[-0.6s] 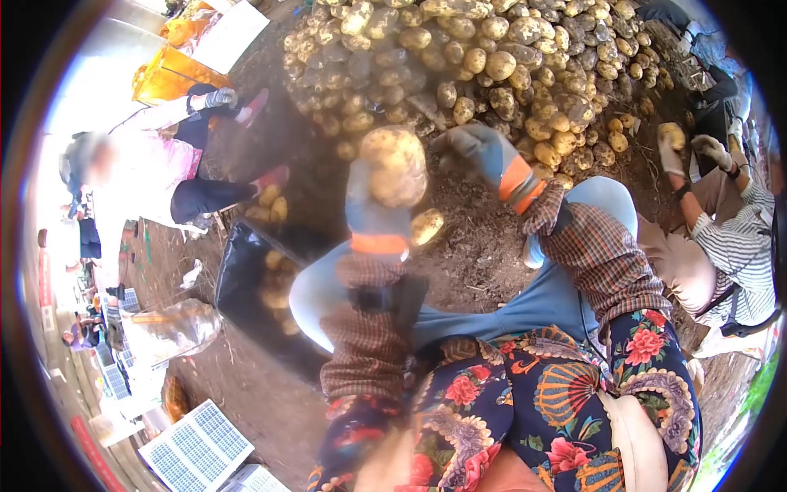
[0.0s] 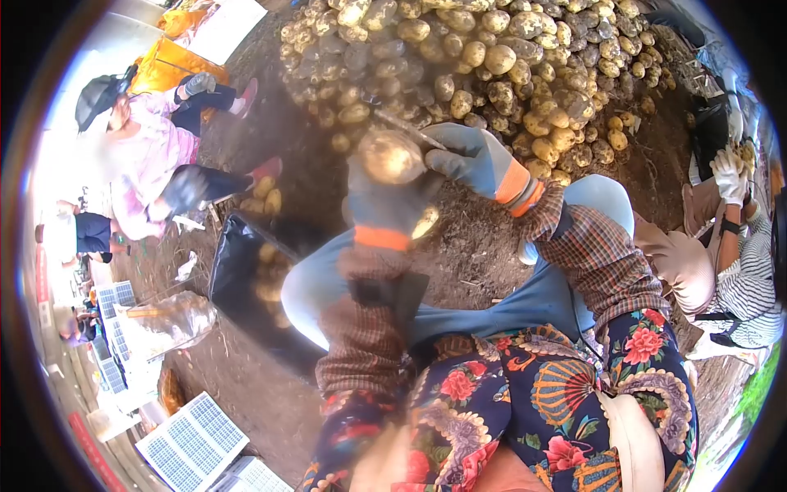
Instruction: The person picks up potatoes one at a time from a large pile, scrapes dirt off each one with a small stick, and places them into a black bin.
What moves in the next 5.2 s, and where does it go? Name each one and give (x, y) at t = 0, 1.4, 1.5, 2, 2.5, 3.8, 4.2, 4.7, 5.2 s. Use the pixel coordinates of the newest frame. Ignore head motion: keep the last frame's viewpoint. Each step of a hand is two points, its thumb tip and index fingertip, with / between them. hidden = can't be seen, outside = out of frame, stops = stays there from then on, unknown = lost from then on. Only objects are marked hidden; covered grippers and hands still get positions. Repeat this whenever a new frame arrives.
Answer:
large round potato: (391, 156) (379, 178) (383, 179) (401, 188) (400, 186) (269, 257) hidden hidden hidden
small scraping stick: (408, 129) (420, 160) (422, 179) (430, 151) (453, 131) hidden (490, 76) (564, 110) (559, 118)
left hand: (366, 157)/(407, 135) (319, 174)/(363, 145) (326, 169)/(372, 146) (337, 168)/(384, 156) (435, 203)/(357, 133) (245, 252)/(246, 269) (308, 130)/(308, 122) (391, 180)/(382, 176) (380, 168)/(367, 166)
right hand: (431, 157)/(417, 145) (439, 164)/(440, 160) (435, 178)/(439, 173) (442, 160)/(458, 160) (460, 128)/(479, 134) (491, 103)/(495, 112) (500, 67)/(480, 94) (574, 90)/(556, 106) (568, 101)/(552, 118)

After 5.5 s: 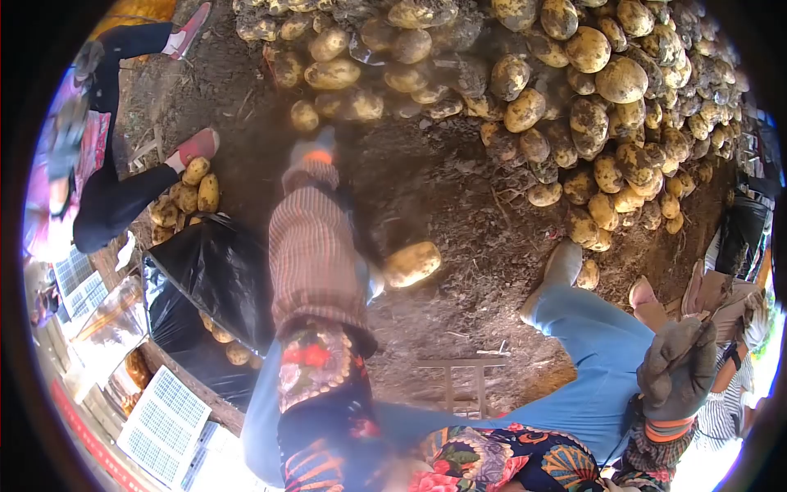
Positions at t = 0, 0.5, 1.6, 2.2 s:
small scraping stick: (691, 348) (689, 401) (627, 420) (528, 476)
small oval potato: (344, 146) (410, 149) outside (469, 490)
left hand: (331, 131)/(316, 145) (421, 155)/(422, 129) outside/(529, 479) outside/(478, 467)
right hand: (710, 324)/(686, 339) (721, 371)/(676, 392) (638, 429)/(633, 402) (552, 483)/(560, 457)

